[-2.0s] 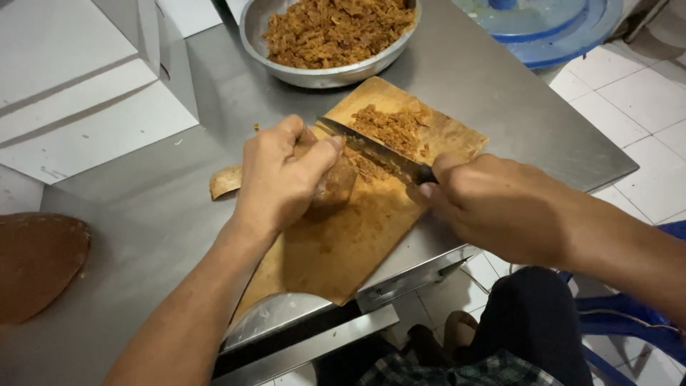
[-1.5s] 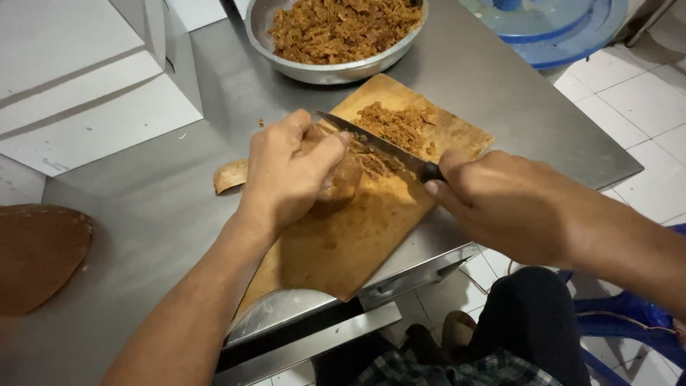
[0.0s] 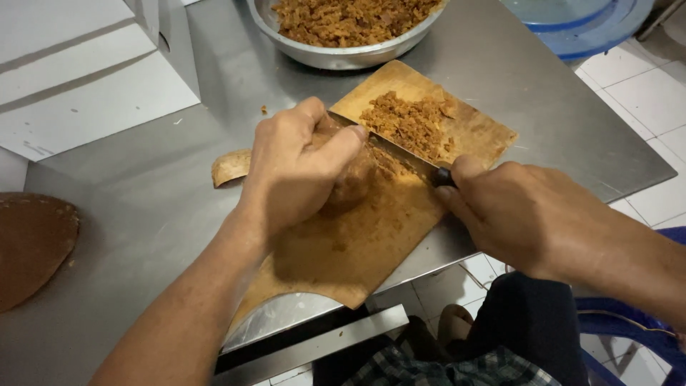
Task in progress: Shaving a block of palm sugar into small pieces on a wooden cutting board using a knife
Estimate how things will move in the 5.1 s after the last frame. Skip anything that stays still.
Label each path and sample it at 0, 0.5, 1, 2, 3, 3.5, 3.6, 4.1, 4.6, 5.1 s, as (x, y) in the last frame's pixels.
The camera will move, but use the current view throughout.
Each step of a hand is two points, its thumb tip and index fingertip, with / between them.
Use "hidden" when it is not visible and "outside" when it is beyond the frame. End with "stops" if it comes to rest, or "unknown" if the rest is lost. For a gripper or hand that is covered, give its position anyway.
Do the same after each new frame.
black-handled kitchen knife: (403, 155) (402, 157) (402, 151) (403, 165) (381, 152) (374, 148) (370, 148) (370, 155) (391, 162) (383, 161)
left hand: (358, 131)/(316, 154) (356, 130)/(318, 154) (356, 130)/(314, 154) (358, 129)/(316, 152) (341, 130)/(312, 155) (343, 127)/(311, 153) (343, 127)/(311, 154) (347, 127)/(327, 152) (358, 132)/(325, 156) (357, 133)/(325, 155)
right hand: (439, 194)/(476, 208) (437, 195)/(476, 203) (436, 186)/(468, 210) (439, 203)/(460, 223) (406, 209)/(432, 225) (396, 193)/(417, 212) (397, 197)/(413, 218) (416, 217)/(418, 218) (420, 216)/(461, 249) (405, 209)/(432, 223)

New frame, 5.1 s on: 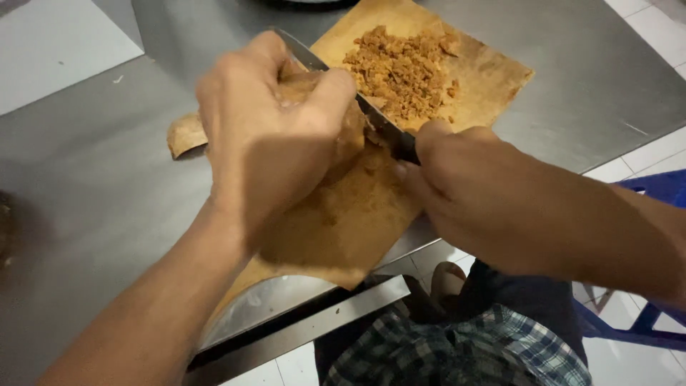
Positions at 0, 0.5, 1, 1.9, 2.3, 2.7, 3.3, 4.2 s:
black-handled kitchen knife: (371, 114) (384, 110) (381, 136) (417, 93) (384, 97) (386, 94) (400, 98) (380, 109)
rounded brown palm sugar block: (327, 123) (325, 129) (324, 129) (320, 150) (324, 136) (312, 143) (312, 115) (325, 130)
left hand: (337, 75)/(298, 108) (332, 84)/(288, 112) (348, 89)/(299, 115) (314, 105)/(342, 101) (370, 150)/(355, 115) (328, 103)/(327, 99) (349, 125)/(317, 63) (368, 98)/(322, 128)
right hand: (399, 170)/(431, 184) (422, 173)/(474, 205) (407, 176)/(442, 200) (482, 146)/(439, 97) (483, 178)/(400, 105) (490, 170)/(407, 97) (469, 167)/(424, 83) (457, 211)/(409, 113)

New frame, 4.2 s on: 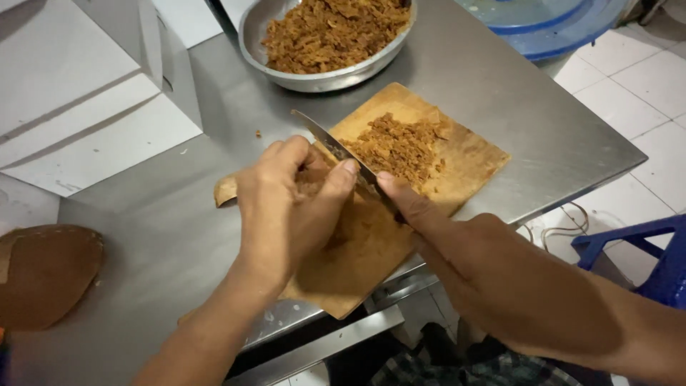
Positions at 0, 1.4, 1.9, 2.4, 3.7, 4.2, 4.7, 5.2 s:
black-handled kitchen knife: (359, 172) (349, 179) (364, 166) (372, 203) (364, 174) (379, 187) (363, 202) (388, 202)
rounded brown palm sugar block: (319, 188) (311, 188) (321, 193) (324, 190) (332, 183) (329, 186) (329, 191) (341, 200)
left hand: (348, 166)/(317, 187) (343, 161)/(313, 187) (347, 166)/(321, 191) (351, 178)/(322, 175) (342, 166)/(321, 173) (339, 163)/(323, 170) (335, 171)/(317, 185) (337, 166)/(339, 172)
right hand: (419, 245)/(382, 173) (380, 226)/(347, 180) (410, 226)/(374, 163) (417, 255)/(376, 201) (427, 282)/(386, 192) (420, 246)/(383, 191) (370, 238)/(345, 216) (429, 248)/(390, 189)

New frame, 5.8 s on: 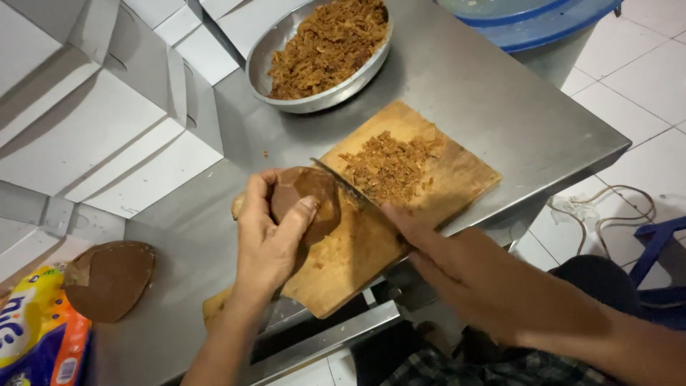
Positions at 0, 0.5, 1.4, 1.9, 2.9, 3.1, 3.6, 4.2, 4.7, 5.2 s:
black-handled kitchen knife: (362, 199) (367, 222) (363, 198) (368, 201) (364, 199) (357, 199) (369, 207) (362, 215) (381, 213) (381, 212)
rounded brown palm sugar block: (307, 202) (299, 204) (329, 204) (331, 199) (333, 199) (331, 196) (332, 199) (330, 211) (308, 225) (310, 236)
left hand: (312, 200)/(299, 179) (295, 180)/(290, 179) (341, 179)/(315, 201) (348, 182)/(326, 197) (345, 178)/(322, 191) (345, 177)/(321, 194) (345, 176)/(325, 187) (335, 179)/(316, 198) (291, 189)/(299, 186) (328, 223)/(306, 211)
right hand: (411, 259)/(381, 199) (421, 291)/(386, 219) (405, 269)/(379, 209) (417, 268)/(388, 202) (401, 265)/(377, 204) (373, 247)/(356, 201) (391, 254)/(367, 229) (375, 255)/(355, 206) (424, 271)/(390, 223) (420, 265)/(396, 233)

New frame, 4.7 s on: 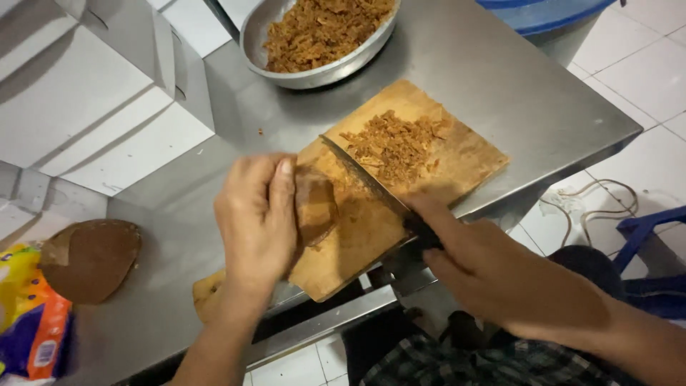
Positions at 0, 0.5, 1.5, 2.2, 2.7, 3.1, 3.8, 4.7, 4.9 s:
black-handled kitchen knife: (383, 194) (383, 193) (360, 208) (343, 191) (335, 197) (342, 194) (339, 187) (316, 179) (317, 183)
rounded brown palm sugar block: (307, 204) (308, 217) (286, 207) (288, 209) (297, 206) (288, 204) (304, 200) (295, 203) (292, 204)
left hand: (289, 165)/(298, 163) (327, 202)/(303, 191) (284, 157)/(282, 181) (277, 163)/(289, 125) (273, 182)/(307, 159) (306, 212)/(306, 154) (284, 188)/(306, 147) (260, 194)/(290, 136) (264, 186)/(295, 140)
right hand: (426, 254)/(391, 205) (422, 247)/(397, 215) (414, 262)/(377, 206) (375, 241)/(351, 188) (406, 269)/(351, 189) (381, 232)/(357, 185) (383, 252)/(353, 183) (372, 260)/(340, 182) (383, 286)/(353, 191)

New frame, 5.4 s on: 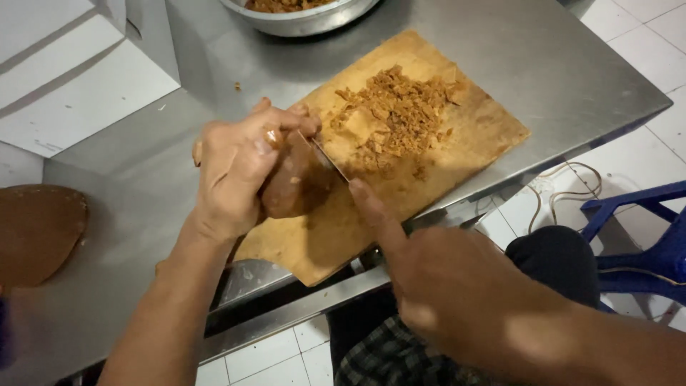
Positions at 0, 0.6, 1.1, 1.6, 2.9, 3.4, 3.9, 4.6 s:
black-handled kitchen knife: (341, 173) (355, 172) (344, 167) (366, 147) (381, 145) (394, 125) (392, 136) (392, 129)
rounded brown palm sugar block: (293, 177) (303, 165) (305, 175) (297, 179) (284, 168) (281, 166) (280, 163) (299, 183)
left hand: (268, 138)/(311, 123) (339, 156)/(292, 111) (295, 150)/(319, 118) (278, 140)/(299, 82) (303, 196)/(295, 135) (292, 198)/(291, 149) (299, 194)/(286, 145) (333, 184)/(310, 129)
right hand: (420, 291)/(361, 180) (388, 226)/(356, 171) (391, 273)/(366, 177) (423, 235)/(394, 159) (436, 212)/(396, 140) (460, 195)/(409, 119) (451, 200)/(405, 127) (437, 191)/(409, 132)

